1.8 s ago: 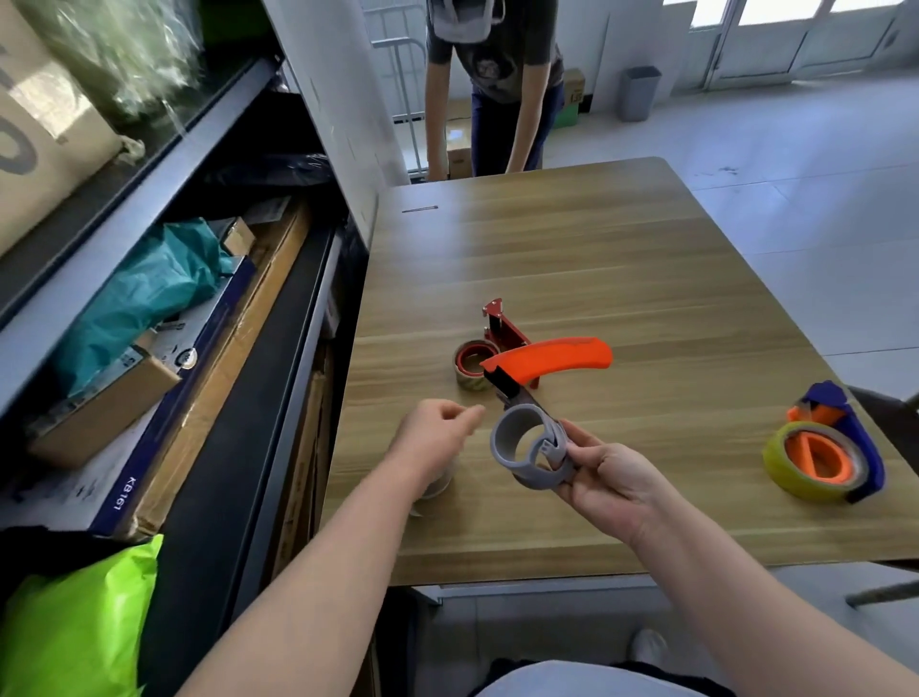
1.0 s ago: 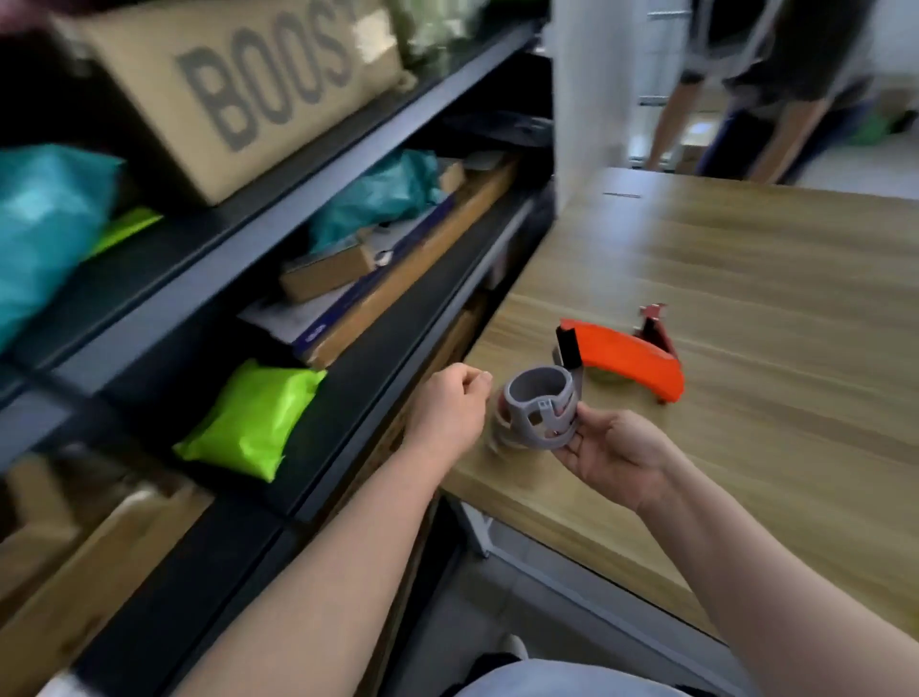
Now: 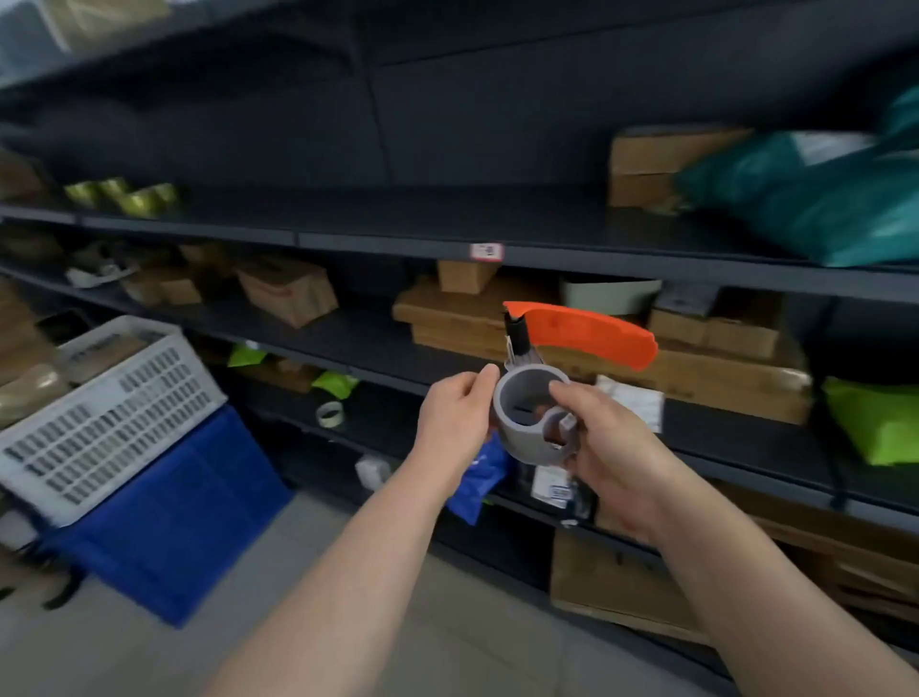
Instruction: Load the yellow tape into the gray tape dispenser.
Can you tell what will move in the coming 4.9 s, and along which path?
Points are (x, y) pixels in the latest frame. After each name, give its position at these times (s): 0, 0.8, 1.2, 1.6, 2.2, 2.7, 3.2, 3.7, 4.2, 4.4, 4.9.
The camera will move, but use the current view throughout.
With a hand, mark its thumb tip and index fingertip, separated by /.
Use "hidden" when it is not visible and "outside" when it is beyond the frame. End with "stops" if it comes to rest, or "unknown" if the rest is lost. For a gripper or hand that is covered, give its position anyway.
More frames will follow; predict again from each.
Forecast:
gray tape dispenser with orange cover: (543, 377) (145, 303) (121, 229) (135, 204) (146, 187) (157, 186) (203, 209) (236, 313) (257, 460) (251, 499) (364, 477)
full yellow tape roll: (139, 204) (139, 204) (139, 204) (139, 204) (137, 200) (160, 182) (228, 182) (249, 267) (237, 400) (231, 446) (394, 489)
left hand: (495, 360)/(504, 402) (84, 352)/(106, 352) (69, 277)/(86, 276) (90, 242)/(93, 238) (115, 201)/(112, 189) (142, 190)/(144, 181) (201, 192)/(193, 179) (215, 272)/(210, 256) (205, 397)/(191, 379) (207, 436)/(182, 420) (362, 471)/(353, 462)
right hand: (545, 385)/(527, 385) (141, 300)/(149, 303) (115, 227)/(125, 229) (132, 202)/(138, 203) (141, 187)/(148, 189) (156, 187)/(161, 187) (195, 213)/(210, 209) (198, 298)/(271, 333) (238, 451)/(291, 441) (240, 497)/(290, 462) (347, 469)/(386, 460)

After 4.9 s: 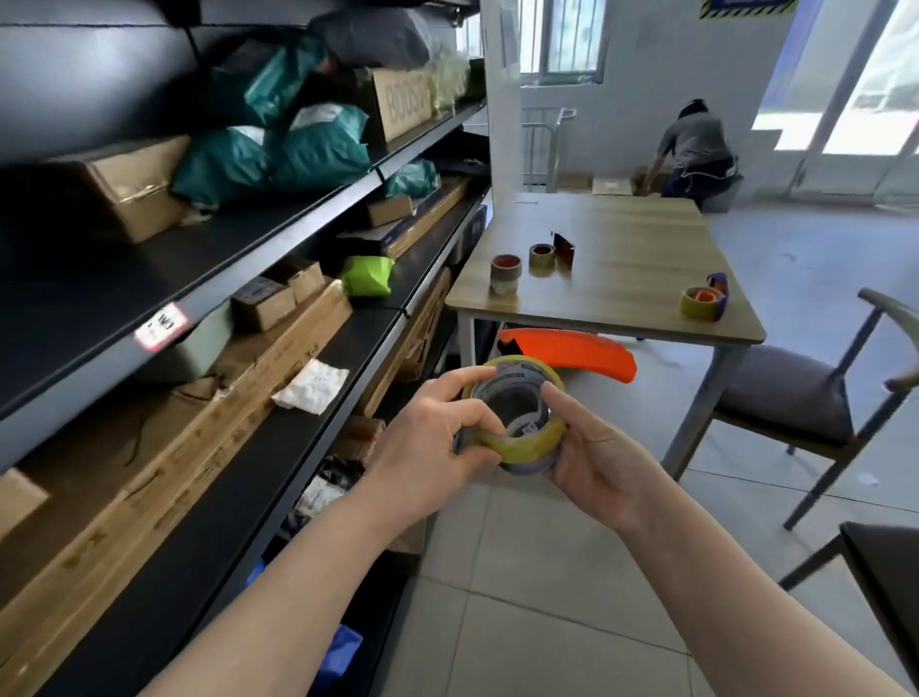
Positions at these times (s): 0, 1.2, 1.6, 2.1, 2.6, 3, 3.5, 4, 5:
gray tape dispenser with orange cover: (546, 371) (639, 241) (628, 219) (615, 194) (620, 179) (626, 169) (627, 167) stops
full yellow tape roll: (514, 411) (628, 270) (616, 250) (604, 211) (609, 196) (615, 187) stops
left hand: (496, 455)/(503, 441) (615, 245)/(616, 265) (598, 233)/(594, 244) (598, 204)/(594, 200) (600, 189)/(592, 187) (607, 185)/(599, 187) (608, 178)/(597, 188) (628, 163)/(607, 178) (621, 161)/(623, 175)
right hand: (540, 390)/(505, 393) (645, 254)/(620, 264) (636, 228)/(609, 243) (607, 208)/(598, 211) (612, 185)/(604, 201) (622, 170)/(610, 185) (618, 192)/(618, 176) (633, 182)/(622, 181) (632, 176)/(627, 178)

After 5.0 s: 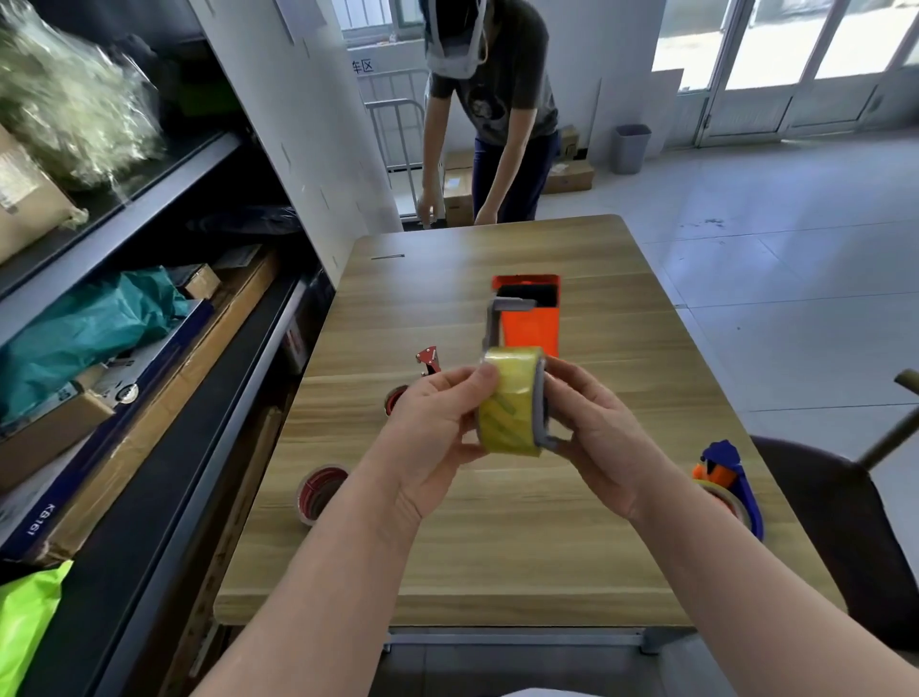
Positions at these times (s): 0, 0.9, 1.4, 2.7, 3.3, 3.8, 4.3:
gray tape dispenser with orange cover: (526, 342) (485, 337) (495, 339) (468, 396) (460, 425) (469, 404) (457, 419)
full yellow tape roll: (511, 401) (503, 395) (512, 397) (497, 438) (503, 466) (517, 444) (513, 453)
left hand: (499, 369)/(512, 378) (510, 397)/(493, 393) (503, 374)/(494, 365) (449, 338)/(444, 347) (483, 339)/(474, 347) (459, 315)/(453, 323) (461, 317)/(455, 328)
right hand: (536, 379)/(524, 363) (509, 401)/(495, 379) (509, 413)/(499, 384) (479, 426)/(483, 436) (474, 448)/(485, 467) (492, 445)/(509, 455) (493, 453)/(502, 465)

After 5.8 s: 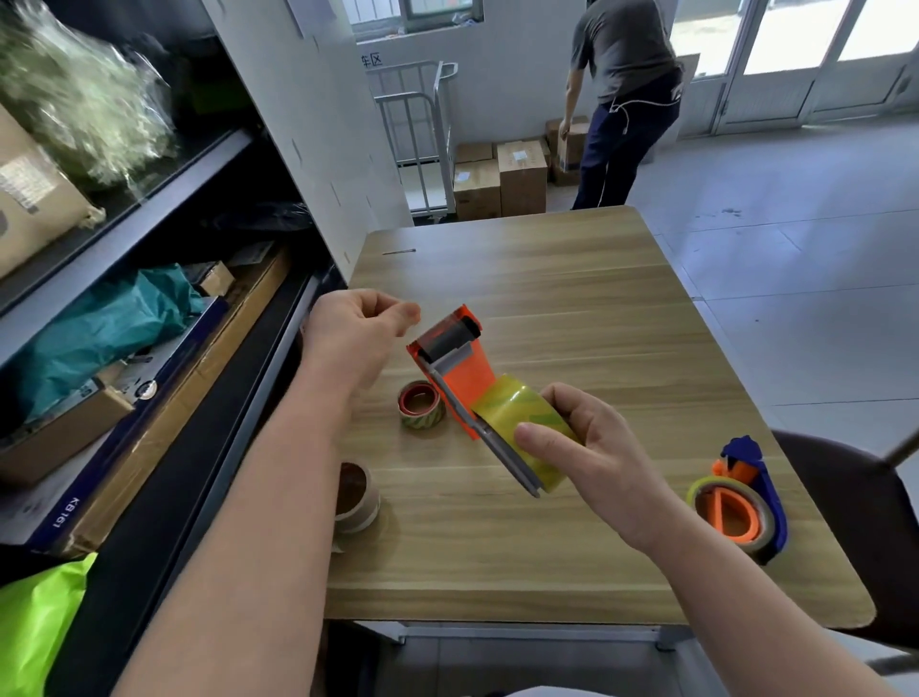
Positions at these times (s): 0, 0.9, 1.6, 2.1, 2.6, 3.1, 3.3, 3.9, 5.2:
gray tape dispenser with orange cover: (467, 385) (529, 366) (523, 386) (508, 407) (518, 418) (510, 419) (522, 437) (543, 425) (532, 400)
full yellow tape roll: (526, 430) (580, 367) hidden hidden hidden hidden hidden hidden hidden
left hand: (417, 298)/(418, 314) (504, 390)/(519, 382) (480, 385)/(484, 367) (478, 330)/(475, 343) (472, 319)/(466, 340) (452, 311)/(447, 334) (399, 278)/(398, 295) (523, 349)/(509, 351) (516, 348)/(497, 359)
right hand: (517, 428)/(524, 439) (569, 337)/(553, 382) (522, 401)/(533, 333) (506, 416)/(509, 352) (507, 430)/(505, 382) (487, 435)/(491, 393) (498, 447)/(500, 413) (499, 409)/(518, 388) (527, 383)/(520, 354)

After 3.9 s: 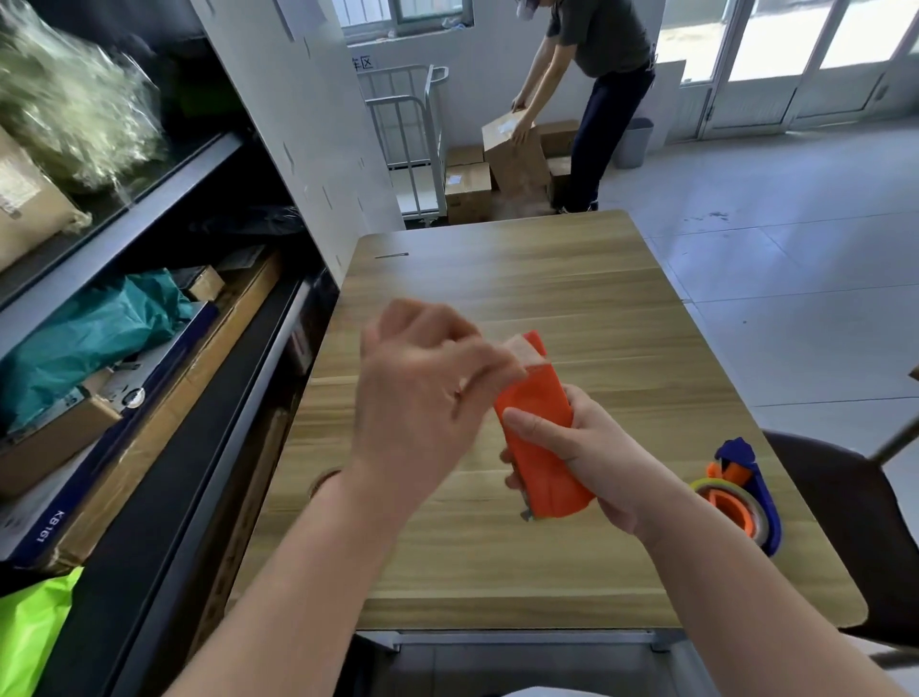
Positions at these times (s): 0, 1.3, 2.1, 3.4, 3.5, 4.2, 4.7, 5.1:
gray tape dispenser with orange cover: (543, 431) (529, 406) (537, 410) (529, 402) (529, 401) (577, 379) (534, 452) (567, 497)
full yellow tape roll: hidden hidden hidden hidden hidden (548, 421) (516, 487) (555, 496)
left hand: (525, 357)/(510, 358) (517, 355)/(497, 366) (518, 359)/(492, 347) (531, 357)/(464, 325) (530, 359)/(466, 325) (566, 394)/(539, 399) (544, 482)/(522, 487) (556, 519)/(549, 512)
right hand: (499, 416)/(516, 394) (528, 391)/(520, 361) (520, 377)/(521, 369) (533, 365)/(512, 369) (529, 373)/(511, 371) (608, 369)/(553, 364) (573, 464)/(571, 462) (652, 536)/(635, 515)

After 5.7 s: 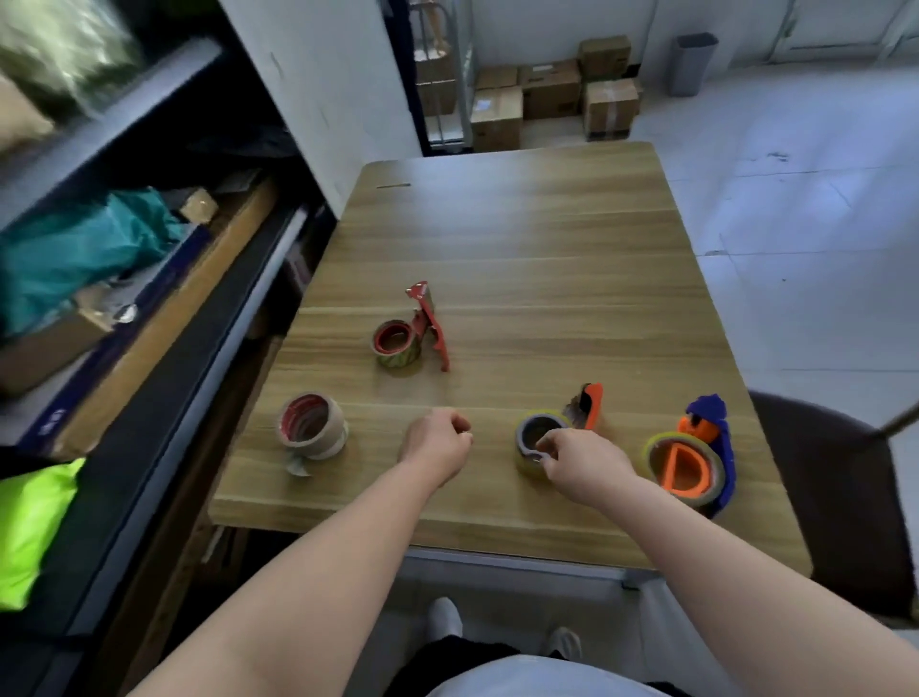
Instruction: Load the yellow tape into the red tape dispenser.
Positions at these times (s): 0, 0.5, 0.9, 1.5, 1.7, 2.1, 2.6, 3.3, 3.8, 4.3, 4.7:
full yellow tape roll: (543, 446) (524, 419) stops
red tape dispenser: (421, 328) (421, 328) (403, 314) (416, 326) (418, 323) (421, 329) (455, 375) (389, 381) (367, 380) (354, 338) (342, 338)
nearly used-up yellowish tape roll: (396, 345) (396, 345) (390, 342) (387, 332) (391, 336) (392, 351) (342, 355) (305, 415) (300, 409) (300, 359) (290, 350)
left hand: (469, 430)/(469, 424) (358, 388)/(368, 385) (351, 351)/(361, 352) (358, 314)/(346, 311) (376, 308)/(360, 316) (372, 334)/(382, 329) (293, 351)/(315, 356) (267, 411)/(263, 435) (329, 433)/(288, 380) (313, 386)/(294, 328) (319, 379)/(266, 314)
right hand: (544, 450)/(537, 441) (437, 382)/(433, 361) (423, 345)/(424, 329) (445, 344)/(434, 338) (450, 347)/(441, 332) (406, 345)/(440, 341) (429, 384)/(450, 388) (373, 390)/(390, 394) (352, 386)/(369, 394) (337, 343)/(362, 353) (326, 343)/(344, 356)

